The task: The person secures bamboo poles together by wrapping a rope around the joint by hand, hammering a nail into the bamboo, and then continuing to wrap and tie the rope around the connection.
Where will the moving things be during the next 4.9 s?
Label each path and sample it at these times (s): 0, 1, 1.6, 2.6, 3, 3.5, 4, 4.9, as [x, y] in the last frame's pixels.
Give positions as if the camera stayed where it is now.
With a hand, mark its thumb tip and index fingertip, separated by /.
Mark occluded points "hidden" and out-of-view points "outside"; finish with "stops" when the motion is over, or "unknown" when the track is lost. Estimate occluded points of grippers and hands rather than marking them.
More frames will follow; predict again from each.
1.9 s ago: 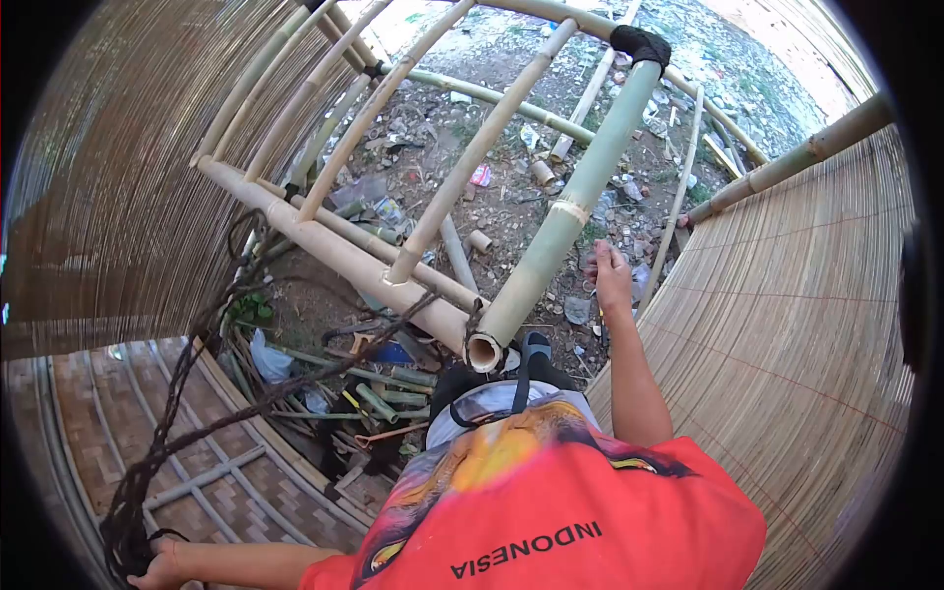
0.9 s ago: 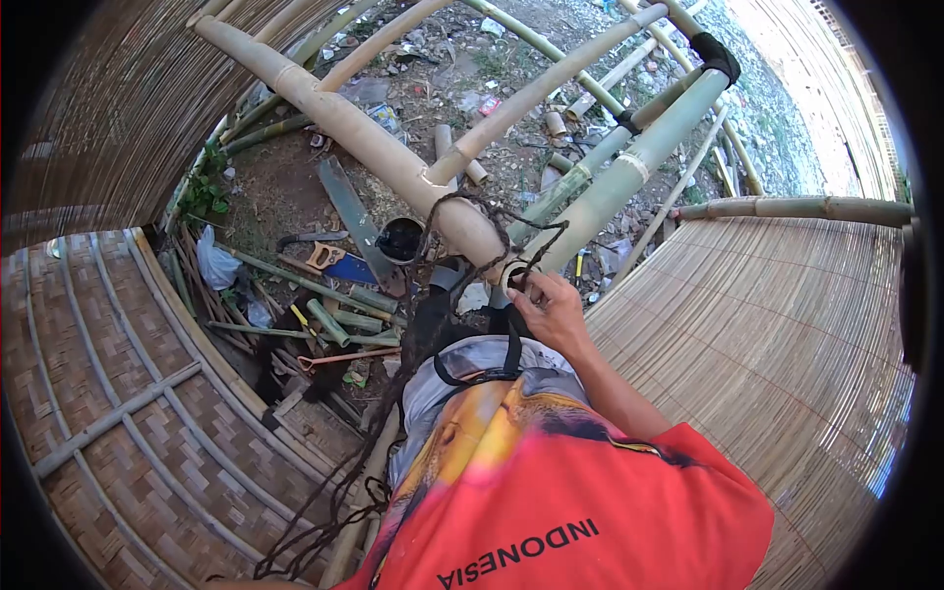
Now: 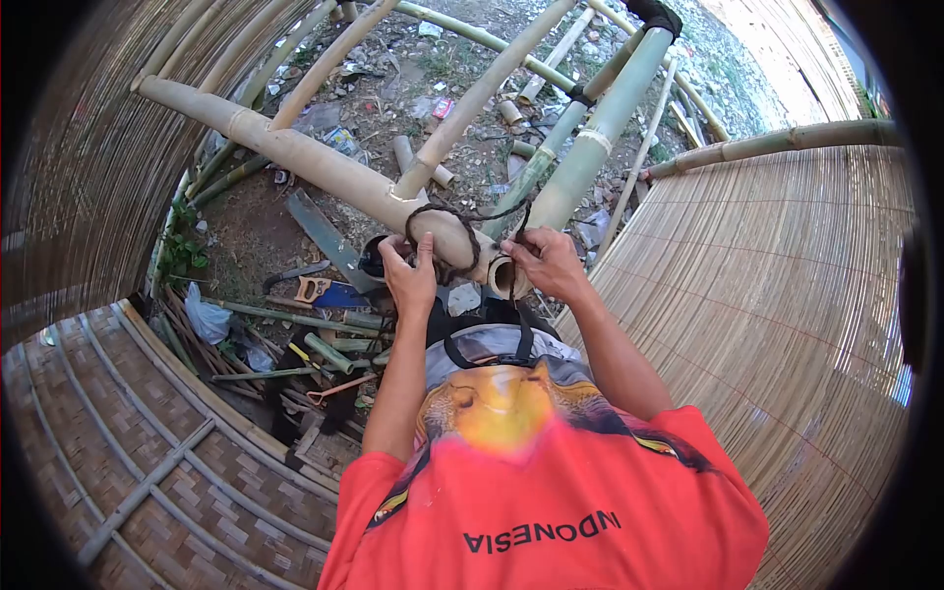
dark twisted fibre rope: [465, 224] [507, 225] [505, 248] [510, 268] [513, 264] [508, 259] [494, 282] [519, 311]
left hand: [433, 237]/[398, 238] [503, 252]/[498, 236] [501, 258]/[508, 248] [470, 262]/[468, 251] [475, 256]/[468, 245] [461, 303]/[461, 290] [476, 298]/[483, 298] [494, 299]/[500, 303]
right hand: [509, 243]/[520, 245] [508, 208]/[516, 195] [502, 217]/[493, 209] [499, 244]/[495, 245] [491, 245]/[484, 251] [480, 246]/[483, 247] [529, 288]/[532, 282] [508, 381]/[506, 387]

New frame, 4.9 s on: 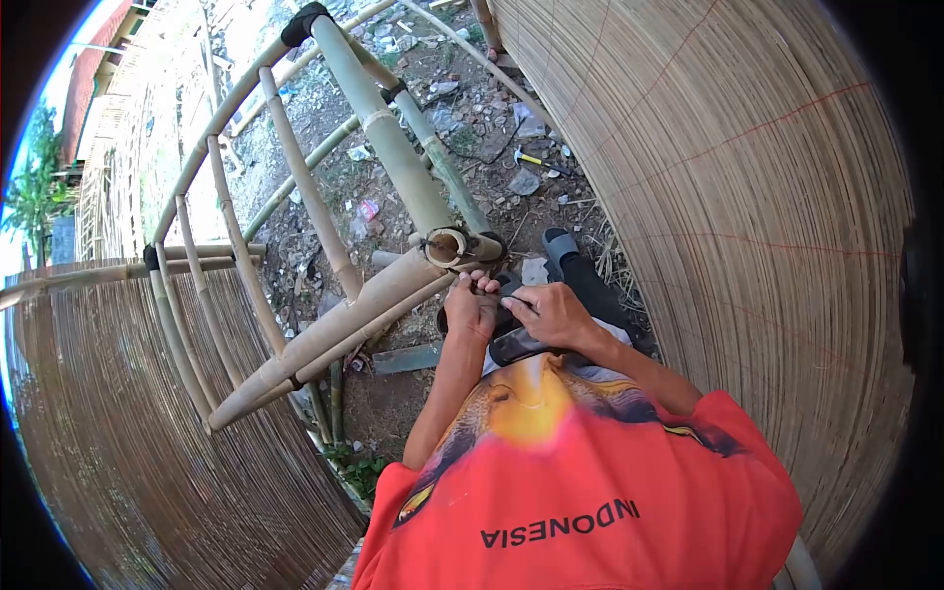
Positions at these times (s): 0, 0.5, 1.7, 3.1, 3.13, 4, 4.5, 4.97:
dark twisted fibre rope: [466, 257] [476, 255] [439, 233] [419, 243] [421, 243] [444, 246] [444, 245] [444, 199]
left hand: [460, 269]/[467, 266] [468, 265]/[473, 262] [429, 269]/[408, 268] [422, 243]/[390, 245] [421, 240]/[395, 242] [419, 222]/[418, 236] [419, 230]/[417, 236] [418, 230]/[414, 235]
right hand: [507, 304]/[521, 306] [515, 256]/[528, 257] [419, 212]/[422, 207] [410, 236]/[408, 231] [411, 235]/[408, 230] [417, 235]/[398, 224] [389, 168]/[386, 147] [535, 231]/[543, 229]

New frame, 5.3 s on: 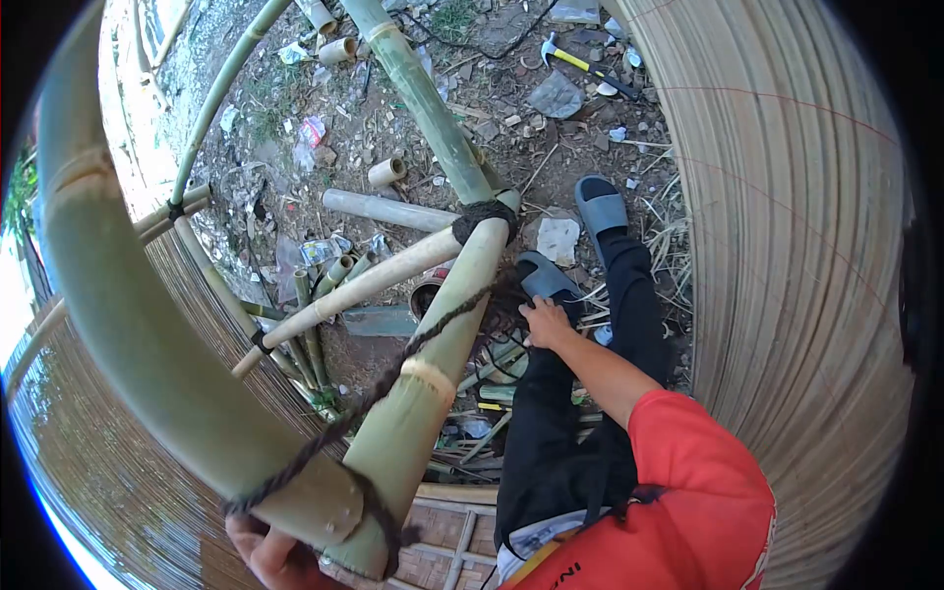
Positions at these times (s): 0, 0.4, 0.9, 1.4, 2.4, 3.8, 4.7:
dark twisted fibre rope: [391, 376] [467, 347] [479, 570] hidden [106, 315] [194, 463] [270, 456]
left hand: [289, 513]/[271, 482] [301, 431]/[282, 405] [273, 520]/[276, 523] [275, 538]/[277, 506] [274, 528]/[280, 504] [270, 535]/[285, 514] [239, 510]/[238, 501]
right hand: [527, 340]/[523, 310] [523, 314]/[524, 315] [566, 556]/[574, 532] unknown

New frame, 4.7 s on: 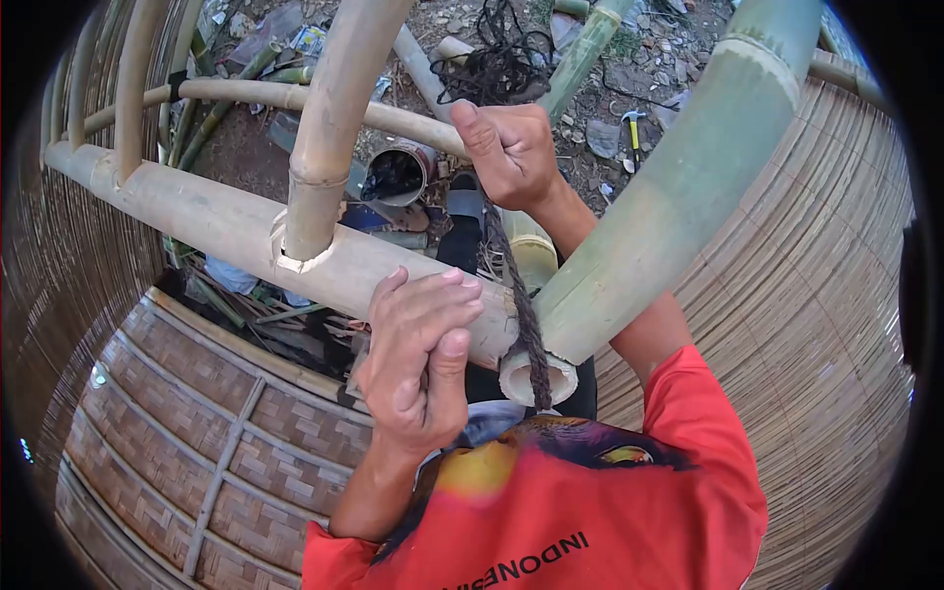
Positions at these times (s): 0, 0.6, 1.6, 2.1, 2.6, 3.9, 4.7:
dark twisted fibre rope: [509, 265] [522, 344] [573, 385] [582, 435] [560, 433] [554, 418] [556, 421]
left hand: [470, 324]/[475, 310] [536, 299]/[527, 261] [612, 338]/[572, 272] [615, 331]/[578, 283] [615, 332]/[559, 271] [632, 360]/[581, 306] [629, 362]/[561, 284]
right hand: [450, 118]/[465, 152] [547, 209]/[546, 219] [615, 382]/[607, 383] [604, 437]/[596, 424] [564, 455]/[620, 406] [533, 444]/[574, 404] [542, 458]/[570, 404]

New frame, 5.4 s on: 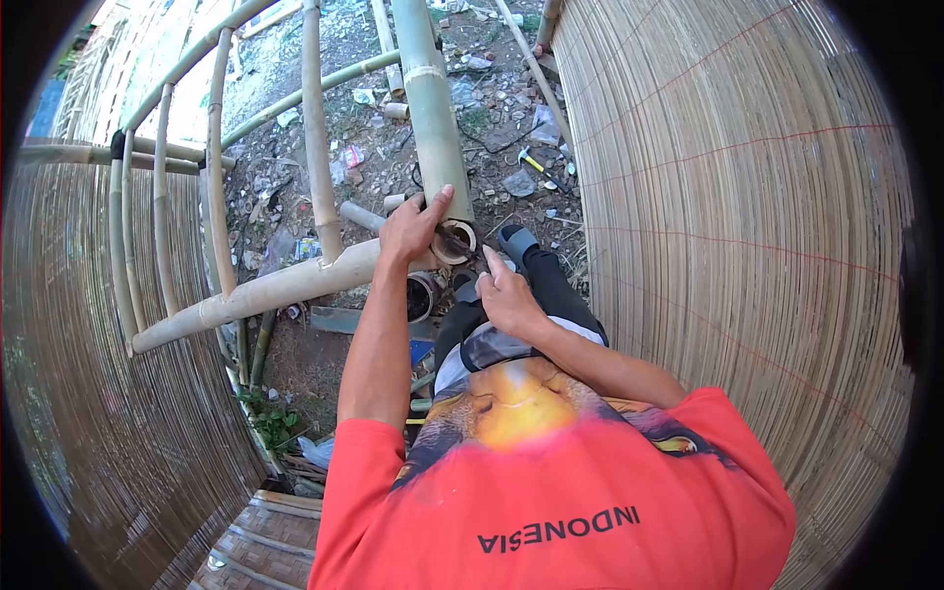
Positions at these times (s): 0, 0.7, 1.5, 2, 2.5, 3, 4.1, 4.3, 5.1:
dark twisted fibre rope: [465, 248] [470, 252] [475, 250] [472, 252] [471, 258] [461, 272] [467, 272] stops
left hand: [449, 189]/[434, 205] [451, 188]/[433, 205] [449, 189]/[434, 202] [450, 188]/[440, 198] [448, 291]/[466, 281] [434, 310]/[436, 314] [447, 318]/[451, 340] [465, 320]/[467, 336] [456, 328]/[457, 341]
right hand: [484, 275]/[490, 249] [477, 285]/[494, 248] [489, 281]/[502, 248] [472, 284]/[511, 238] [462, 282]/[504, 241] [468, 285]/[484, 253] [479, 277]/[475, 282] stops

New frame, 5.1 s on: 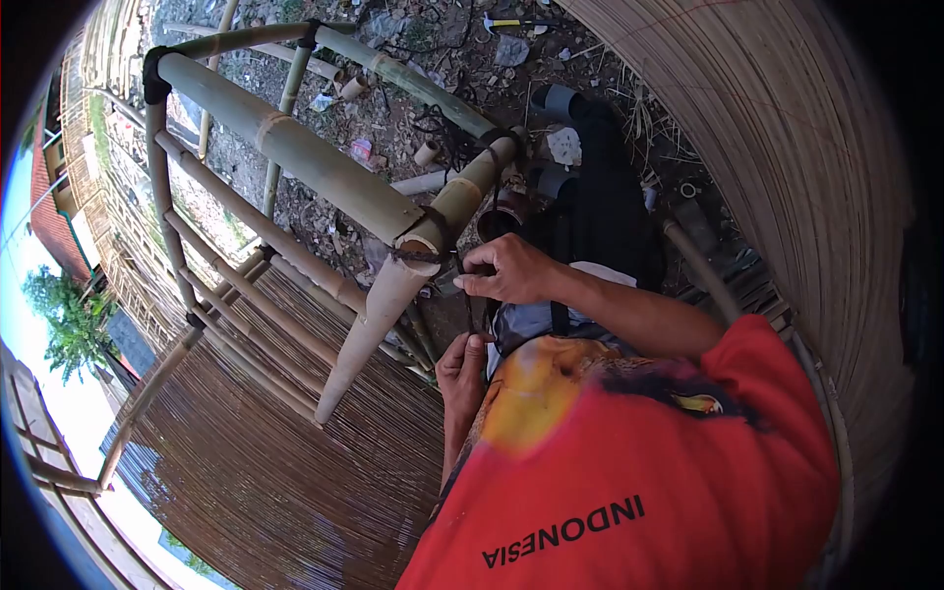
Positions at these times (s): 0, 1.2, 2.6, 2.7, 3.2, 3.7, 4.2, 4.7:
dark twisted fibre rope: [460, 268] [456, 262] [443, 273] [443, 272] [444, 266] [430, 275] [399, 277] [401, 263]
left hand: [476, 336]/[491, 339] [477, 339]/[487, 341] [482, 352]/[488, 345] [486, 348]/[492, 342] [485, 345]/[488, 336] [401, 335]/[396, 327] [363, 284]/[356, 276] [371, 267]/[367, 257]
right hand: [460, 284]/[472, 274] [451, 284]/[473, 276] [459, 274]/[483, 269] [459, 274]/[483, 272] [459, 281]/[484, 275] [455, 277]/[464, 258] [430, 291]/[395, 247] [433, 279]/[405, 246]

